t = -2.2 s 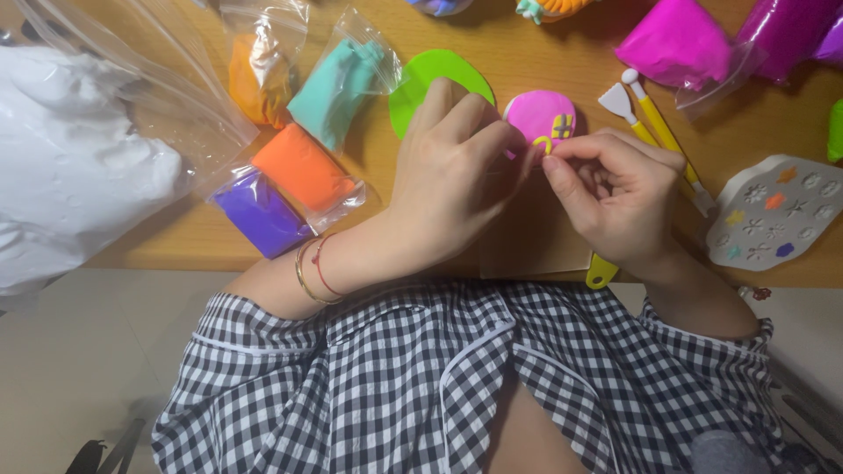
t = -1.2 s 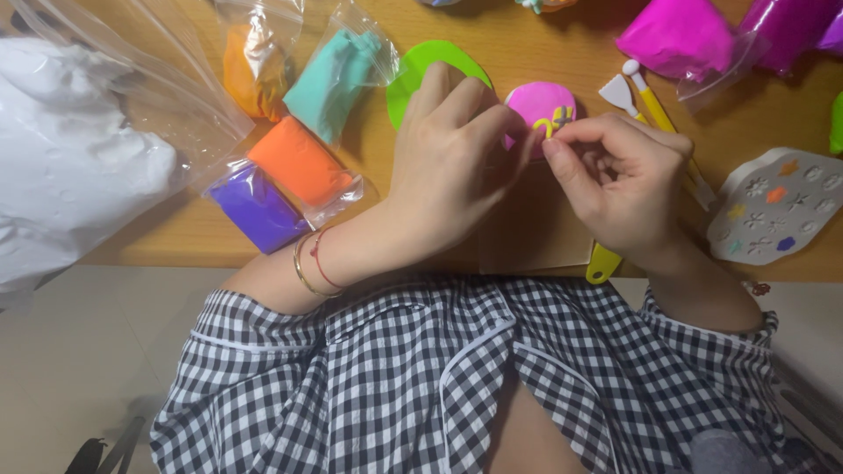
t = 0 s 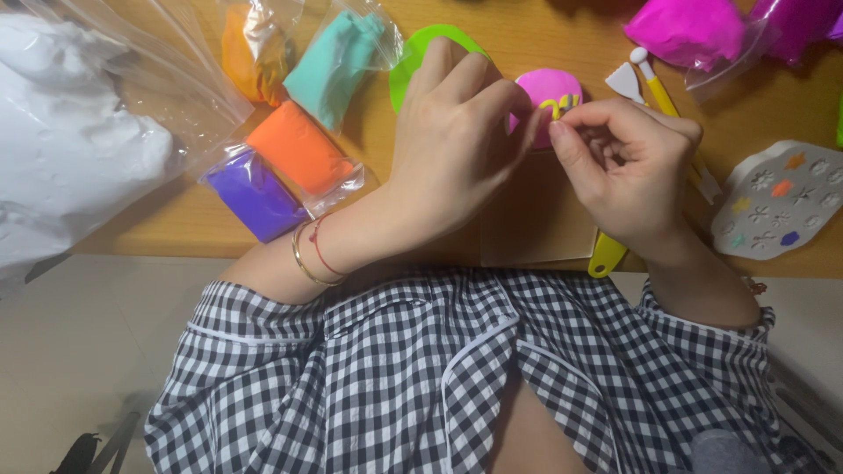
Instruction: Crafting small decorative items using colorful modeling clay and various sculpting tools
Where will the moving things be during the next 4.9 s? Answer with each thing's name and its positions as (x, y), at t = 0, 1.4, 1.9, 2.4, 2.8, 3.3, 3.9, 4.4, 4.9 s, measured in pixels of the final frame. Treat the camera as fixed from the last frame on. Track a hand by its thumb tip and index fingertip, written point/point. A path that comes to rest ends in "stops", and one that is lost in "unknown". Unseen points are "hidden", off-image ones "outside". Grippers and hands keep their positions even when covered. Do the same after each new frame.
thin yellow clay strip: (549, 104) (542, 221) (550, 213) (551, 210) (552, 209) (552, 209) (552, 209) (550, 212) (548, 215)
yellow plastic spatula: (607, 250) (607, 250) (607, 250) (607, 250) (607, 250) (633, 214) (594, 247) (562, 233) (559, 222)
left hand: (538, 113)/(517, 113) (522, 257)/(516, 240) (520, 248)/(528, 215) (520, 241)/(530, 206) (498, 264)/(520, 239) (486, 283)/(518, 258) (493, 269)/(501, 255) (495, 271)/(498, 256) (488, 272)/(510, 252)
right hand: (558, 120)/(568, 128) (560, 233)/(571, 227) (572, 225)/(582, 218) (573, 216)/(576, 198) (592, 253)/(659, 229) (623, 260)/(649, 217) (608, 282)/(607, 253) (575, 275)/(559, 230) (575, 268)/(557, 227)

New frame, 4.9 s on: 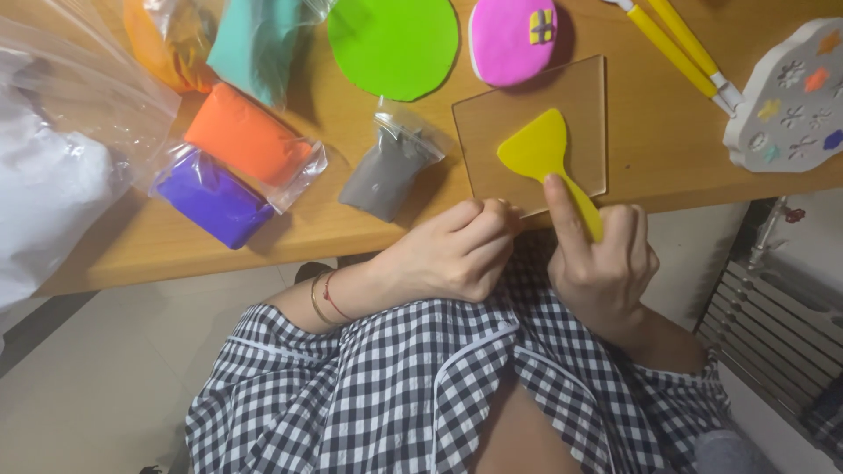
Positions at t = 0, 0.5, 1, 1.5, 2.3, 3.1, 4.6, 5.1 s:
thin yellow clay strip: (538, 165) (537, 169) (534, 150) (540, 171) (540, 176) (530, 170) (563, 175) (562, 163)
yellow plastic spatula: (553, 171) (554, 201) (552, 165) (560, 204) (565, 230) (592, 189) (551, 226) (550, 230)
right hand: (583, 223)/(554, 180) (585, 244)/(551, 198) (578, 225)/(554, 176) (579, 246)/(552, 195) (583, 254)/(555, 204) (609, 227)/(593, 186) (573, 249)/(548, 202) (575, 248)/(548, 202)

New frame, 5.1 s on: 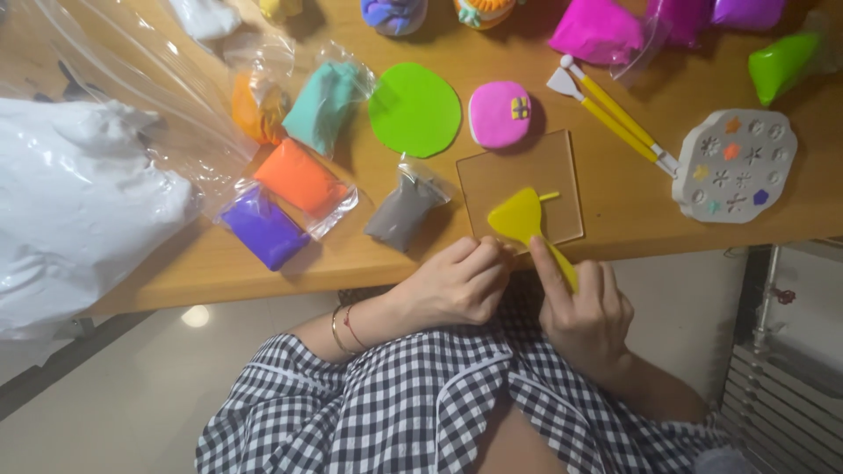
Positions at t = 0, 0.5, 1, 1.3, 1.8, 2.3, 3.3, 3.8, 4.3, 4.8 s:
thin yellow clay strip: (543, 198) (542, 194) (511, 198) (520, 203) (546, 205) (543, 204) (539, 209) (522, 206) (525, 215) (499, 203)
yellow plastic spatula: (533, 237) (532, 226) (557, 215) (560, 230) (536, 229) (534, 237) (531, 243) (545, 230) (549, 239) (549, 214)
right hand: (562, 277)/(536, 234) (558, 272)/(535, 229) (578, 258)/(562, 217) (576, 260)/(559, 225) (566, 271)/(540, 230) (562, 275)/(534, 236) (562, 282)/(531, 236) (577, 267)/(551, 230) (572, 267)/(548, 232) (576, 255)/(557, 220)

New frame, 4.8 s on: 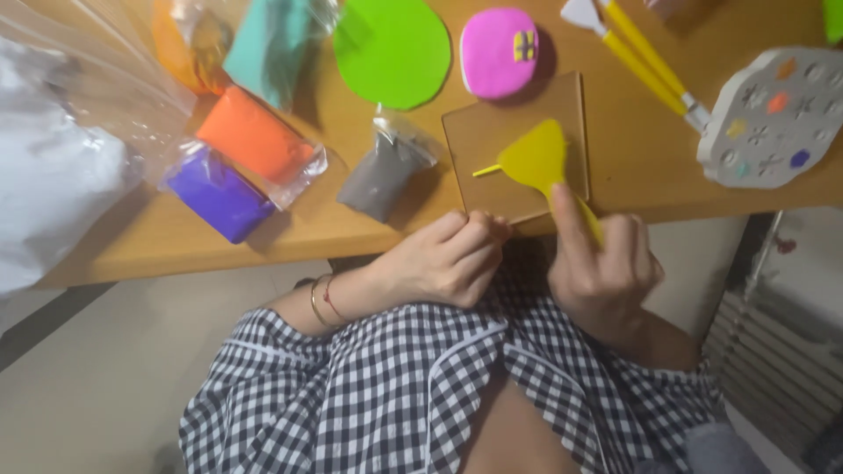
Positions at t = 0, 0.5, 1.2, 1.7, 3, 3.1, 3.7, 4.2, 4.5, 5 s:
thin yellow clay strip: (497, 169) (528, 159) (528, 170) (517, 73) (481, 39) stops
yellow plastic spatula: (553, 183) (637, 152) (587, 144) stops
left hand: (486, 247)/(493, 231) (486, 199)/(491, 149) (489, 206)/(502, 167) (489, 102)/(489, 89) (477, 56)/(448, 47) (478, 57)/(448, 51) (466, 43)/(469, 37) (475, 48)/(470, 11) (479, 45)/(473, 18) (467, 49)/(475, 27)
right hand: (581, 229)/(562, 190) (650, 220)/(661, 160) (556, 173)/(560, 134) (538, 109)/(543, 84) (492, 54)/(498, 51) (494, 50)/(500, 48) (488, 50)/(493, 43) (490, 48)/(498, 42) stops

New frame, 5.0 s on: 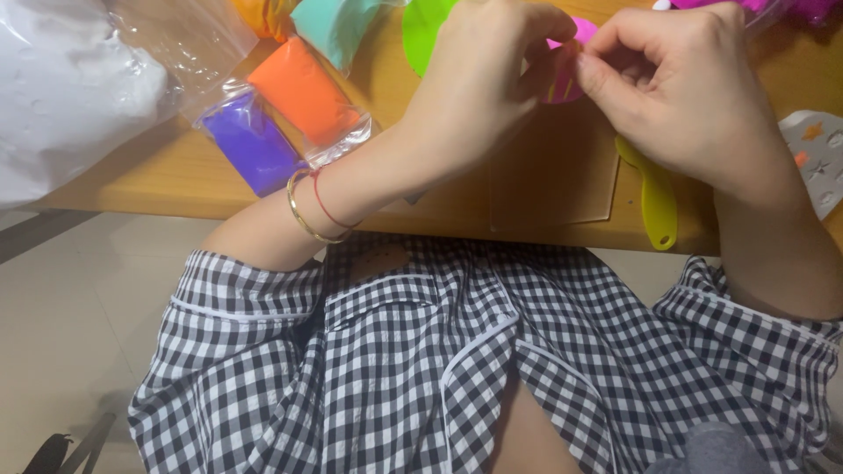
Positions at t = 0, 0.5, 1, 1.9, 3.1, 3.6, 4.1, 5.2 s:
left hand: (553, 57)/(568, 36) (561, 63)/(571, 36) (556, 70)/(568, 40) (577, 48)/(560, 26) (555, 68)/(534, 42) (526, 73)/(541, 51) (529, 77)/(539, 62) (523, 100)/(545, 69)
right hand: (583, 58)/(589, 62) (583, 60)/(590, 60) (584, 62)/(587, 67) (589, 58)/(592, 58) (580, 56)/(587, 61) (586, 61)/(588, 64) (580, 62)/(587, 67) (639, 69)/(635, 73)

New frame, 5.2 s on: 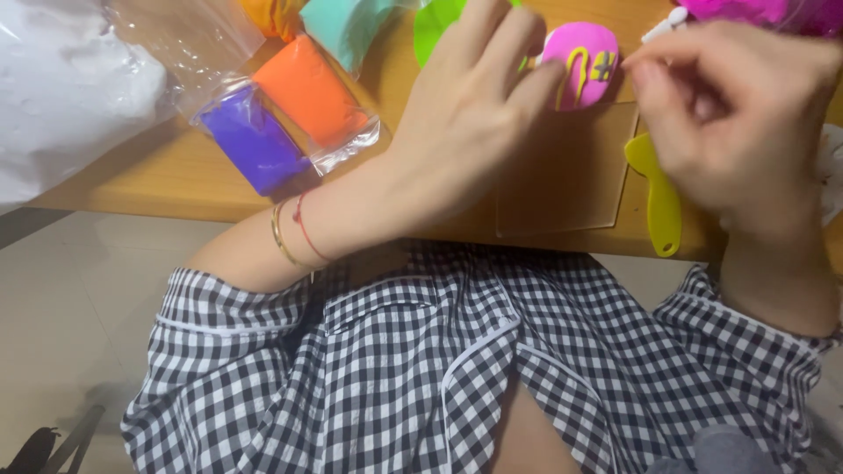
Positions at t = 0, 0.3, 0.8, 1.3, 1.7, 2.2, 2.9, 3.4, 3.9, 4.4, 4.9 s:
left hand: (526, 102)/(548, 71) (514, 132)/(535, 80) (527, 133)/(538, 86) (526, 126)/(539, 75) (527, 134)/(543, 83) (533, 130)/(561, 63) (539, 122)/(569, 59) (544, 118)/(565, 57) (537, 119)/(561, 61) (533, 125)/(553, 62) (533, 156)/(554, 90)
right hand: (644, 71)/(639, 76) (628, 108)/(600, 84) (620, 103)/(592, 79) (638, 107)/(609, 83) (636, 99)/(598, 76) (633, 116)/(606, 84) (612, 121)/(589, 107) (634, 127)/(608, 99) (620, 130)/(595, 101) (638, 123)/(612, 88) (627, 103)/(596, 73)

